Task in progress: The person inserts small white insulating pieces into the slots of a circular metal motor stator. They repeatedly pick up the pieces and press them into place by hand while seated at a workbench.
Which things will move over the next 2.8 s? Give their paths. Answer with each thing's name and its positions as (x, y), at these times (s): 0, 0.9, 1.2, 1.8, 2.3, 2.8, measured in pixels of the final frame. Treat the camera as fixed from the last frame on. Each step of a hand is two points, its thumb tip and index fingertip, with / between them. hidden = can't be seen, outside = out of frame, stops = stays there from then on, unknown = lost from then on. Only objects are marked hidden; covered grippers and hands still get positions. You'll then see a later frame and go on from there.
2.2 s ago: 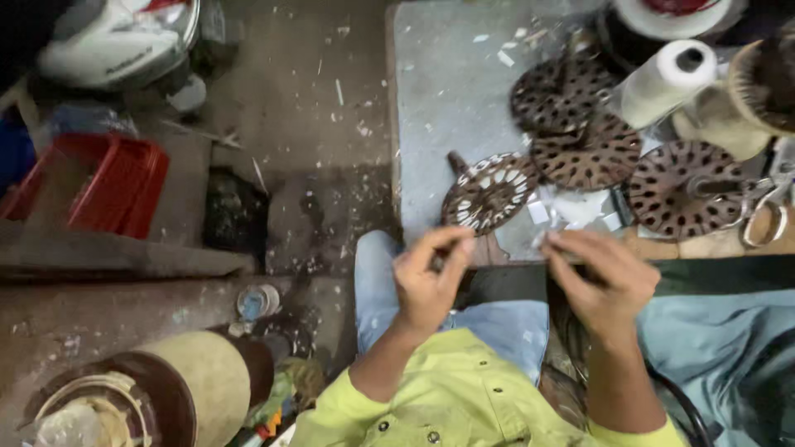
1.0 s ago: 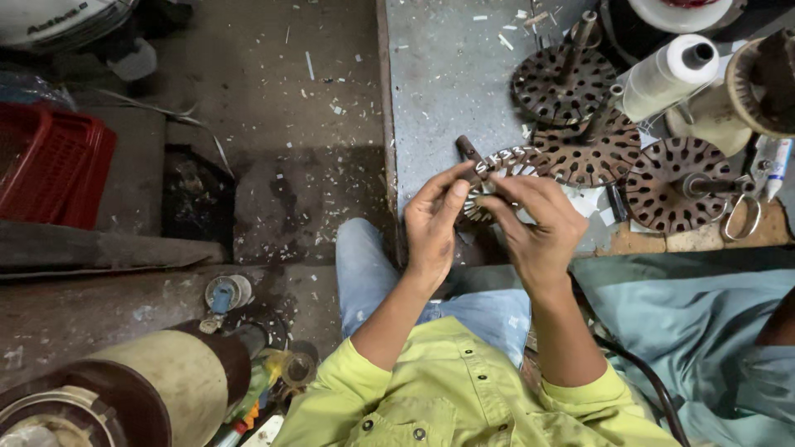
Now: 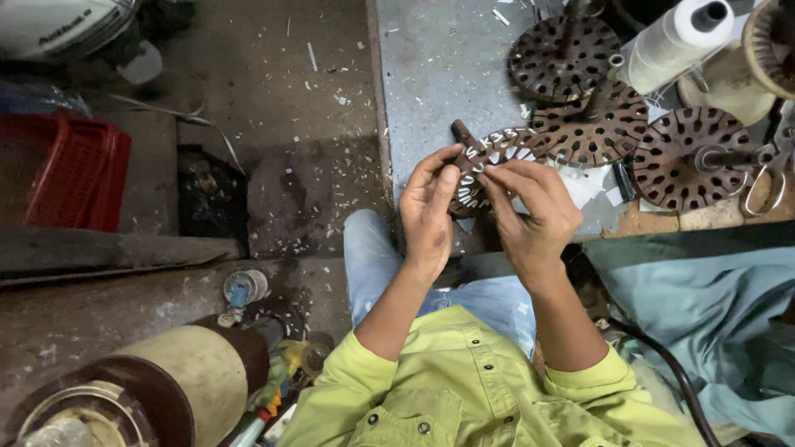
metal stator with white-lined slots: (492, 169) (517, 172) (507, 172) (504, 176) (508, 174) (519, 175)
small white insulating piece: hidden hidden (562, 219) (508, 191) (498, 177) (513, 179)
left hand: (450, 172)/(455, 151) (465, 170)/(473, 154) (458, 174)/(467, 158) (456, 177)/(464, 159) (458, 176)/(468, 158) (464, 177)/(477, 161)
right hand: (485, 176)/(495, 166) (538, 241)/(567, 199) (566, 257)/(564, 233) (521, 204)/(532, 199) (509, 191)/(519, 182) (513, 204)/(529, 191)

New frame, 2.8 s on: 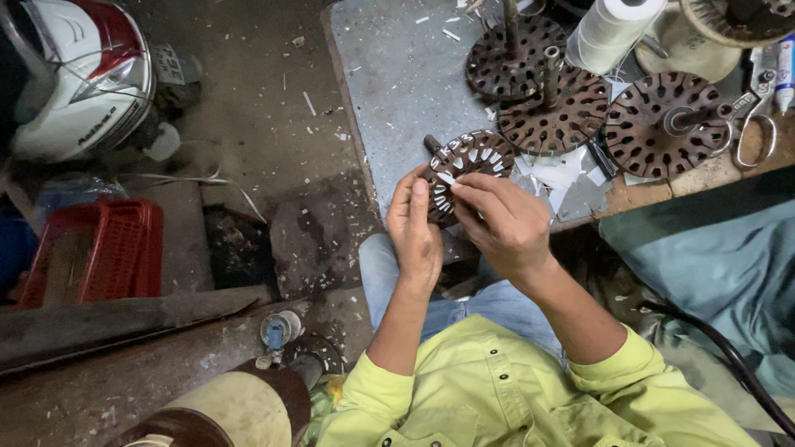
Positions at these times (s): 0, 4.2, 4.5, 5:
metal stator with white-lined slots: (467, 174) hidden (467, 186) (485, 178)
right hand: (455, 201)/(461, 186) (563, 228)/(565, 216) (553, 224)/(556, 217) (559, 208)/(564, 202)

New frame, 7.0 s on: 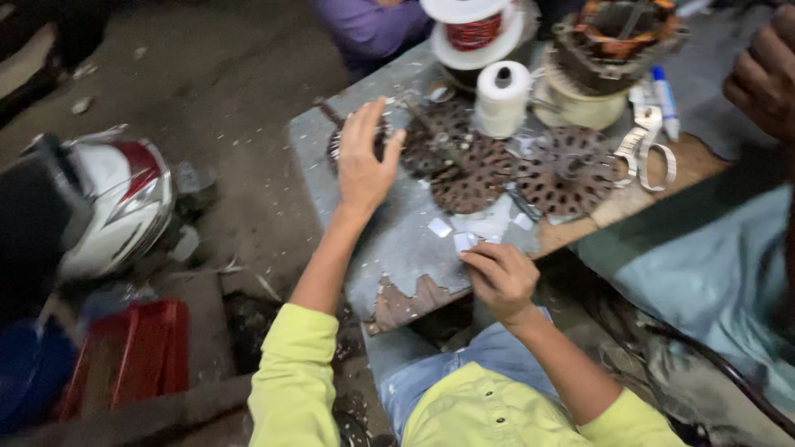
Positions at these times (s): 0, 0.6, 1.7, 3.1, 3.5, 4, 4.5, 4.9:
dark metal stator with shaft: (435, 139) (425, 126) (394, 270) (378, 255) (383, 243) stops
small white insulating piece: (465, 242) (465, 242) hidden hidden (412, 276) (407, 279) (425, 288) (397, 243)
left hand: (404, 131)/(383, 94) (385, 95)/(385, 87) (331, 253)/(332, 234) (351, 263)/(334, 247) (406, 281)/(401, 271) (407, 287)/(401, 274) (414, 290)/(409, 287) (352, 271)/(342, 259)
right hand: (470, 261)/(466, 253) (474, 265)/(472, 259) (368, 311)/(388, 231) (430, 252)/(427, 234) (425, 280)/(423, 266) (426, 287)/(419, 274) (427, 298)/(417, 282) (398, 251)/(394, 237)

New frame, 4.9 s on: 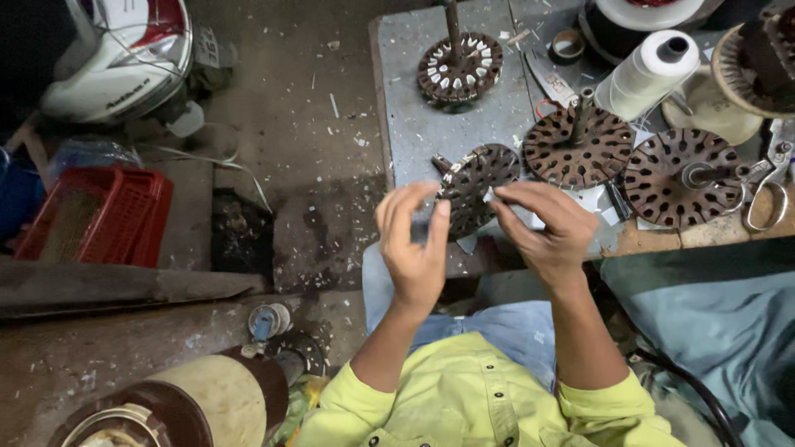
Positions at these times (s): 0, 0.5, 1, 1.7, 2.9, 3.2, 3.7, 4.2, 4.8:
small white insulating piece: (489, 195) (458, 172) (460, 179) (464, 179) (475, 170) stops
small white insulating piece: hidden hidden hidden hidden (518, 248) (506, 262) (489, 220) (459, 181) (460, 183)
left hand: (445, 209)/(437, 192) (437, 192)/(446, 173) (436, 192)/(444, 175) (451, 189)/(445, 165) (512, 256)/(508, 245) (499, 266)/(498, 256) (450, 233)/(451, 221) (433, 193)/(444, 174) (432, 196)/(441, 177)
right hand: (495, 204)/(503, 188) (470, 184)/(474, 170) (469, 190)/(474, 174) (534, 252)/(540, 219) (530, 264)/(528, 245) (516, 268)/(515, 253) (498, 229)/(499, 209) (466, 188)/(469, 175) (469, 191)/(475, 179)

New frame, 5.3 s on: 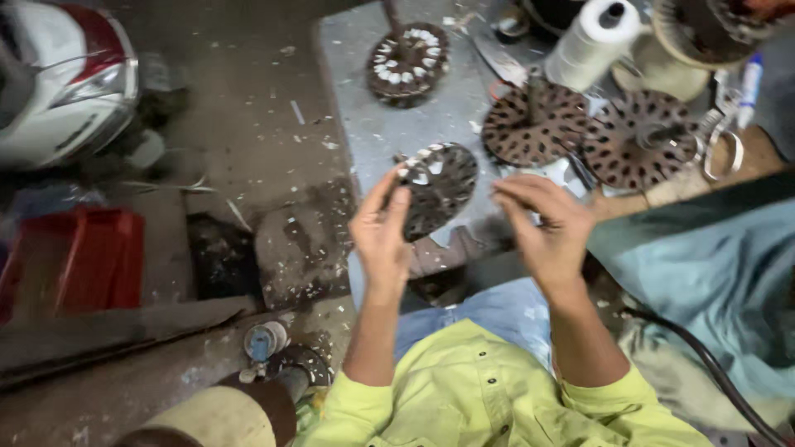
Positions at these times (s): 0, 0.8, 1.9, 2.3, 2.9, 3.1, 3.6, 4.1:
small white insulating piece: (435, 166) (447, 161) (453, 153) (453, 153) hidden hidden hidden hidden
small white insulating piece: (421, 178) hidden (440, 161) (440, 161) hidden hidden hidden hidden
small white insulating piece: hidden (500, 199) (484, 229) (464, 244) (425, 170) (434, 176) hidden hidden
left hand: (409, 193)/(400, 170) (436, 179)/(414, 163) (478, 238)/(474, 228) (454, 242)/(451, 234) (403, 188)/(412, 169) (402, 189)/(411, 169) (416, 192)/(406, 164) (428, 177)/(408, 160)
right hand: (499, 194)/(502, 180) (499, 231)/(506, 206) (499, 239)/(496, 224) (480, 251)/(472, 229) (433, 180)/(434, 164) (433, 184)/(436, 162) (480, 173)/(482, 159) (506, 189)/(519, 173)

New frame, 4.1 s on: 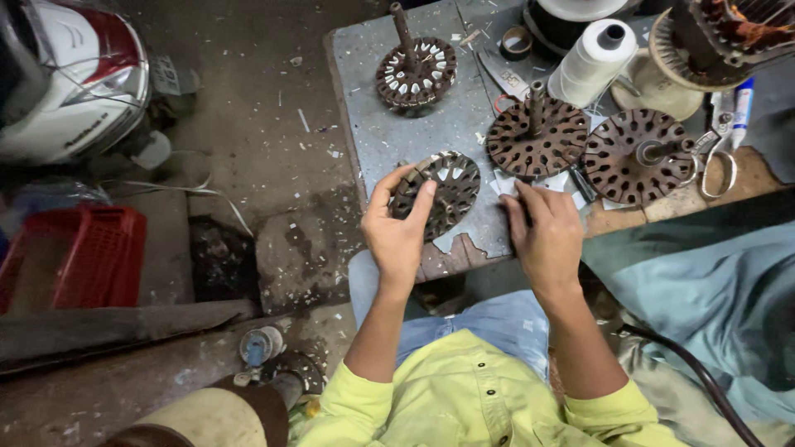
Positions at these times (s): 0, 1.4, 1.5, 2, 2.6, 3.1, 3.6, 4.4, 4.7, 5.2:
small white insulating piece: (508, 187) (514, 229) (493, 229) (487, 239) (466, 253) (439, 184) (435, 182) hidden hidden hidden
left hand: (429, 185)/(410, 168) (463, 237)/(458, 222) (474, 239)/(472, 224) (476, 246)/(474, 234) (459, 260)/(458, 254) (406, 188)/(415, 168) (410, 193)/(419, 173) (434, 189)/(416, 167) (431, 197)/(410, 171) (439, 175)/(414, 177)
right hand: (506, 200)/(518, 185) (515, 238)/(521, 225) (500, 245)/(505, 229) (498, 248)/(496, 235) (488, 280)/(479, 255) (450, 189)/(449, 176) (441, 186)/(444, 170) (494, 232)/(496, 208) (502, 247)/(502, 215) (502, 246)/(502, 218)

